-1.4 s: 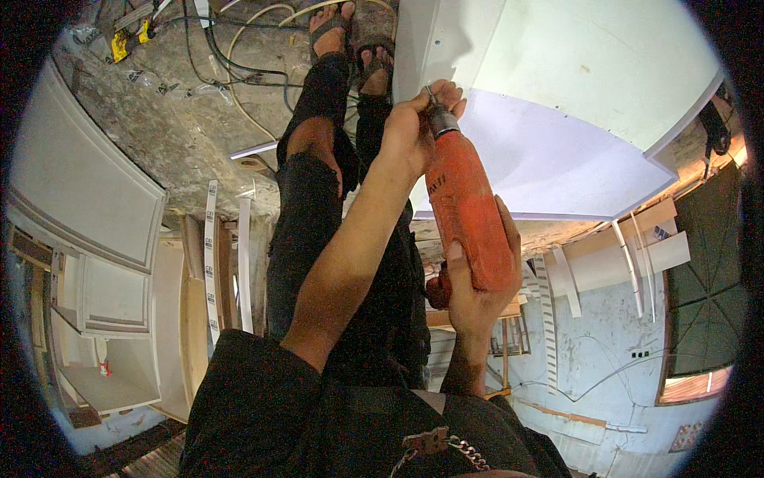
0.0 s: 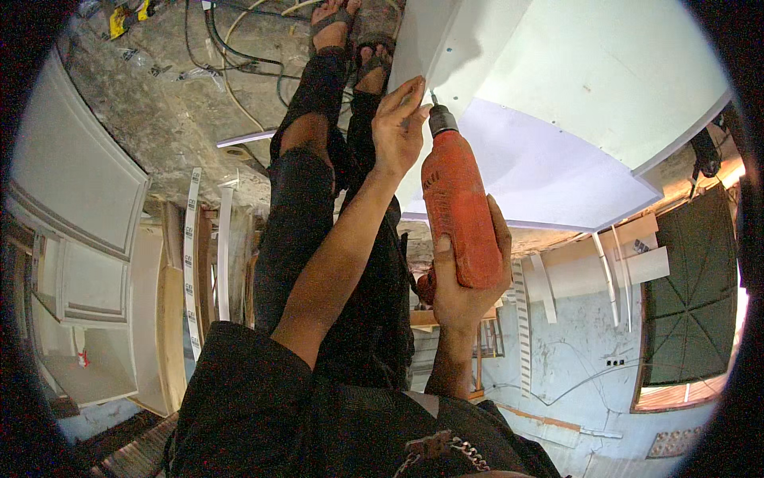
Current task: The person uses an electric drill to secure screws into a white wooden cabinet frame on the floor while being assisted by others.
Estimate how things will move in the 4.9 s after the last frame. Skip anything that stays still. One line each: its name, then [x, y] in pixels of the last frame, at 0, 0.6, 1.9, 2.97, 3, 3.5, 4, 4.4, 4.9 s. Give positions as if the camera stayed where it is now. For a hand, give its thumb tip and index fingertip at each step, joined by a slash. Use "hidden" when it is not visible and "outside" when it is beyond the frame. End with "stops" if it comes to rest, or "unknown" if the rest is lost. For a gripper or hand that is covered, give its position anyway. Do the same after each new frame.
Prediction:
orange electric drill: [460, 201] [457, 198] [453, 195] [465, 195] [464, 195] [452, 196] [463, 284] [418, 267] [384, 218]
left hand: [427, 107]/[424, 84] [426, 108]/[424, 84] [426, 108]/[426, 85] [426, 108]/[426, 86] [425, 108]/[425, 85] [420, 108]/[420, 83] [398, 72]/[392, 73] [253, 40]/[251, 31] outside
right hand: [443, 238]/[491, 202] [441, 239]/[489, 198] [442, 234]/[486, 190] [448, 235]/[497, 194] [446, 235]/[496, 194] [439, 242]/[485, 194] [451, 321]/[488, 294] [406, 302]/[443, 273] [360, 262]/[416, 234]

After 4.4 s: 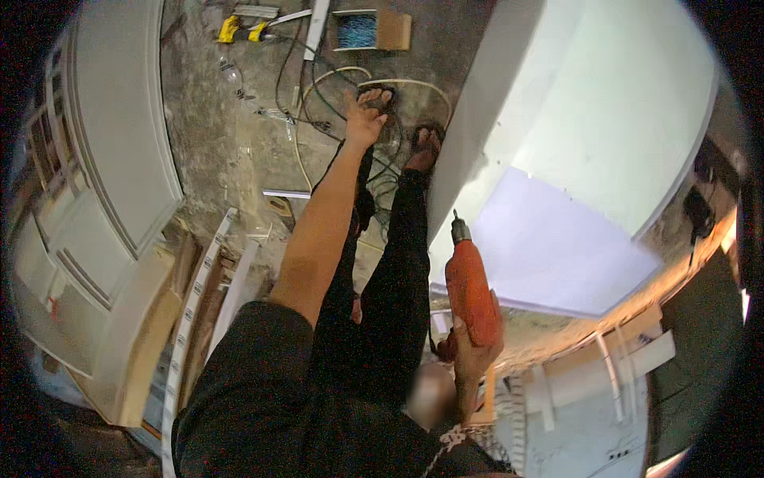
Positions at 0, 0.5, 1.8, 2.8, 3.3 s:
orange electric drill: [470, 289] [447, 246] [413, 232] [359, 248] outside
left hand: [367, 98]/[363, 92] [372, 46]/[372, 43] [370, 54]/[366, 52] [307, 72]/[308, 71] [142, 146]/[163, 101]
right hand: [457, 320]/[489, 298] [424, 277]/[472, 258] [395, 267]/[437, 241] [337, 309]/[404, 264] [241, 472]/outside

